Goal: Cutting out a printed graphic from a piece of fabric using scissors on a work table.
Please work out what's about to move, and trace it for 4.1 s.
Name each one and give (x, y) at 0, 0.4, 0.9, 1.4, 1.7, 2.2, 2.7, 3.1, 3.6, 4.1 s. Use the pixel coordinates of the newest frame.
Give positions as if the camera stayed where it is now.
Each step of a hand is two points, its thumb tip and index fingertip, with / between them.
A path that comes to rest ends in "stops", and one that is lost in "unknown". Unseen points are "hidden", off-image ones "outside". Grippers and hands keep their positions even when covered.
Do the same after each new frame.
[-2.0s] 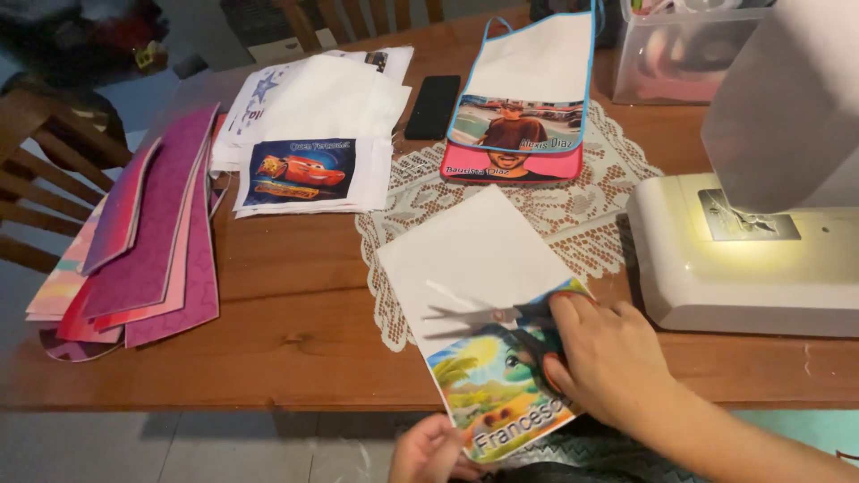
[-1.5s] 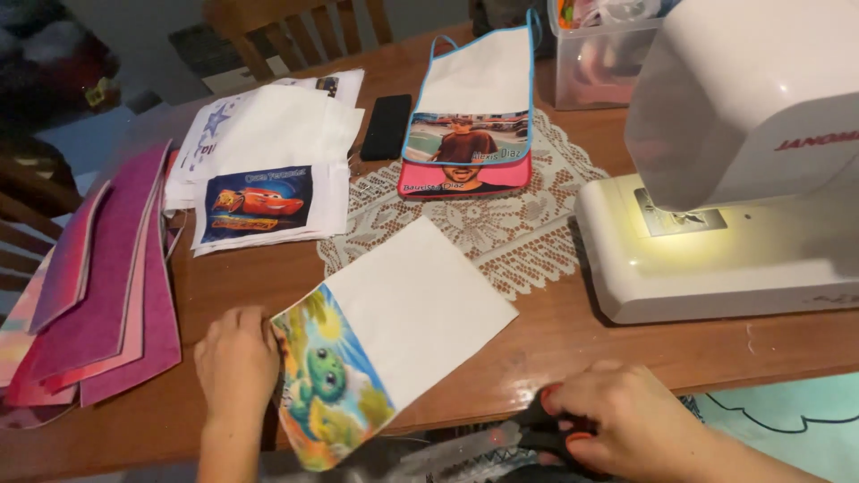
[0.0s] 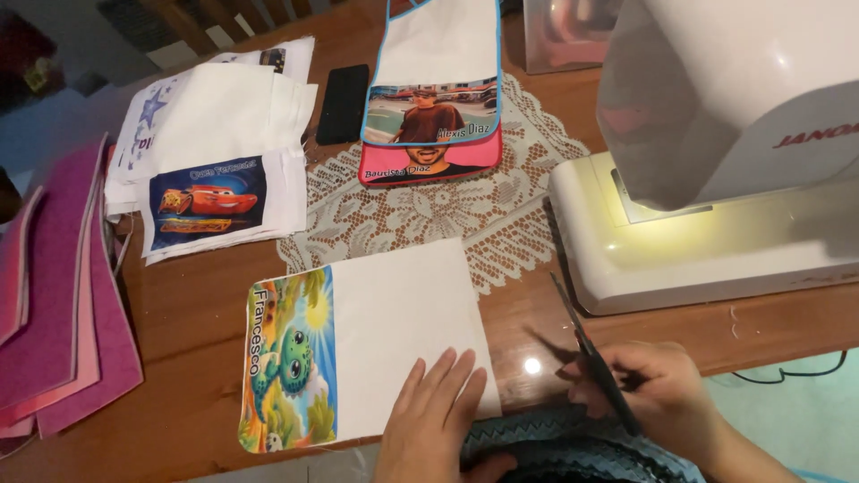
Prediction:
white fabric with Francesco dinosaur print: (365, 345) (366, 350) (364, 354) (364, 354) (364, 354) (364, 354) (364, 354) (383, 343) (384, 319) (367, 323)
black-handled scissors: (593, 360) (628, 336) (635, 315) (480, 466) (407, 459) (388, 442) (426, 363) (430, 356) (494, 449) (585, 451)
left hand: (511, 458)/(483, 375) (294, 453)/(295, 436) outside outside outside outside (274, 474)/(271, 462) (318, 387)/(307, 363) (330, 267)/(370, 246) (302, 428)/(318, 470)
right hand: (574, 398)/(567, 371) (597, 383)/(595, 364) (606, 365)/(601, 346) outside/(547, 473) outside/(449, 468) (418, 472)/(426, 437) (443, 425)/(474, 387) (455, 394)/(472, 337) outside/(497, 482) outside/(577, 473)

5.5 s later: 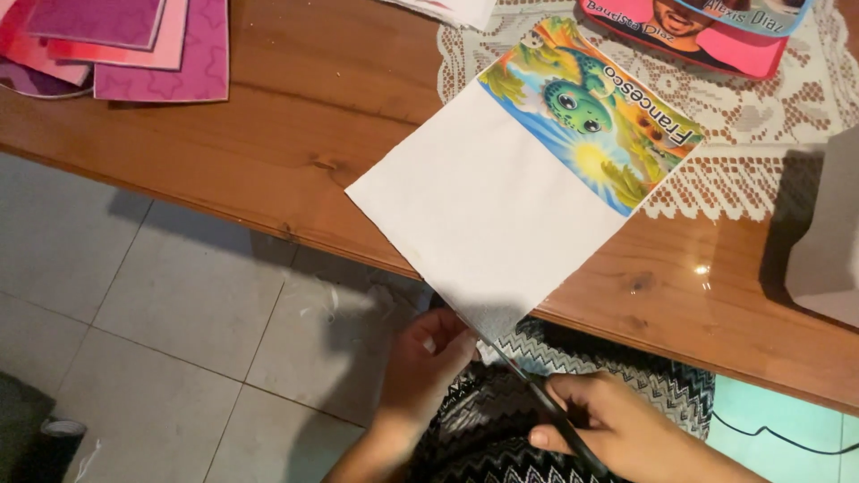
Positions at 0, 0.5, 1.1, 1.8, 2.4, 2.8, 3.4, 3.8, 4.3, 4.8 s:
white fabric with Francesco dinosaur print: (521, 185) (521, 181) (521, 186) (521, 190) (522, 196) (524, 199) (522, 201) (523, 203) (525, 206) (527, 209)
black-handled scissors: (526, 384) (539, 391) (546, 394) (531, 383) (524, 381) (522, 382) (517, 381) (514, 379) (510, 376) (505, 374)
left hand: (475, 335)/(466, 350) (472, 339)/(470, 350) (480, 342)/(473, 354) (487, 354)/(490, 364) (491, 366)/(503, 368) (493, 370)/(498, 371) (462, 352)/(466, 355) (467, 356)/(473, 357) (470, 361)/(484, 364) (460, 363)/(471, 360)
right hand: (528, 433)/(561, 433) (539, 435)/(583, 440) (542, 437)/(580, 441) (530, 434)/(572, 435) (525, 432)/(569, 430) (521, 430)/(565, 429) (517, 430)/(570, 427) (511, 427)/(562, 421) (507, 422)/(557, 420) (504, 420)/(556, 418)

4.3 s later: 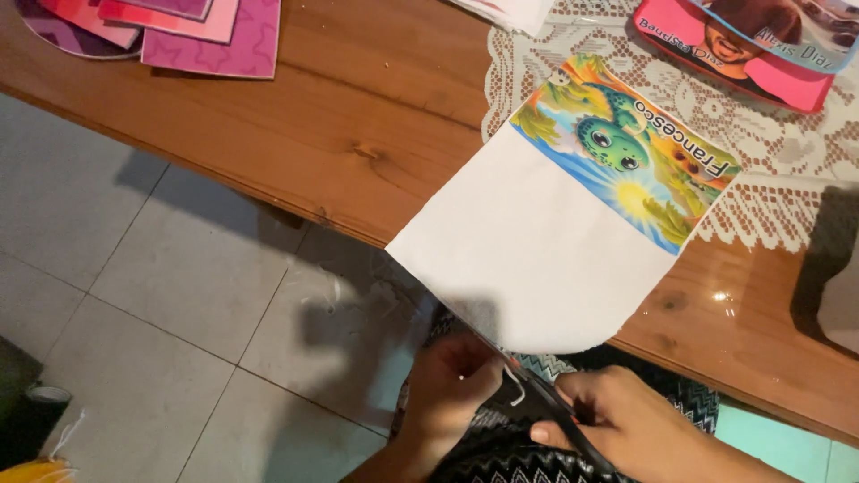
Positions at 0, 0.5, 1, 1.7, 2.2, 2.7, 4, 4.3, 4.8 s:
black-handled scissors: (534, 382) (529, 379) (525, 379) (515, 374) (507, 370) (502, 369) (479, 360) (480, 361) (471, 355)
left hand: (496, 364)/(509, 368) (483, 365)/(494, 363) (466, 346)/(468, 351) (474, 355)/(477, 356) (472, 364)/(480, 362) (442, 335)/(444, 342) (450, 352)/(451, 355) (410, 327)/(415, 340) (415, 335)/(415, 339)
right hand: (530, 427)/(580, 430) (527, 426)/(578, 428) (523, 429)/(577, 429) (514, 424)/(566, 419) (507, 420)/(555, 419) (502, 417)/(558, 419) (477, 409)/(531, 409) (477, 408)/(529, 411) (468, 412)/(533, 404)

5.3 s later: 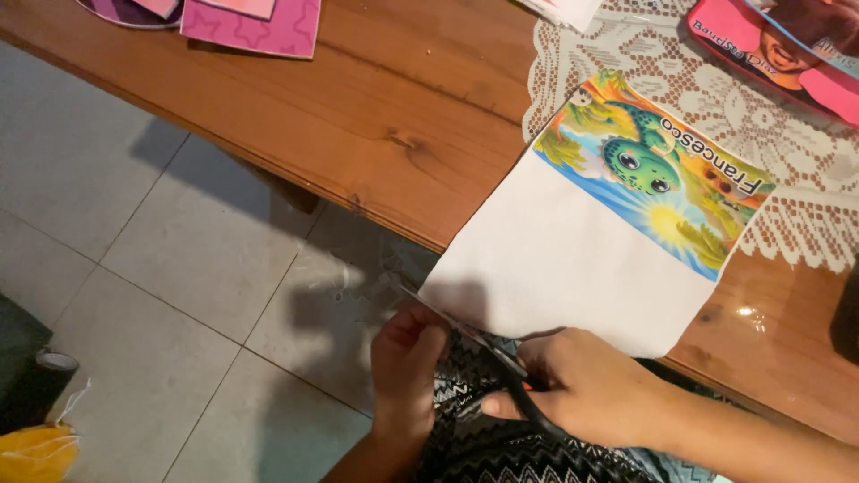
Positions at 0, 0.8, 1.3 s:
white fabric with Francesco dinosaur print: (600, 231) (599, 233) (628, 232)
black-handled scissors: (486, 349) (475, 341) (521, 356)
left hand: (440, 336)/(441, 339) (441, 337)/(446, 334) (377, 297)/(352, 267)
right hand: (483, 403)/(545, 403) (470, 395)/(531, 392) (559, 415)/(591, 399)

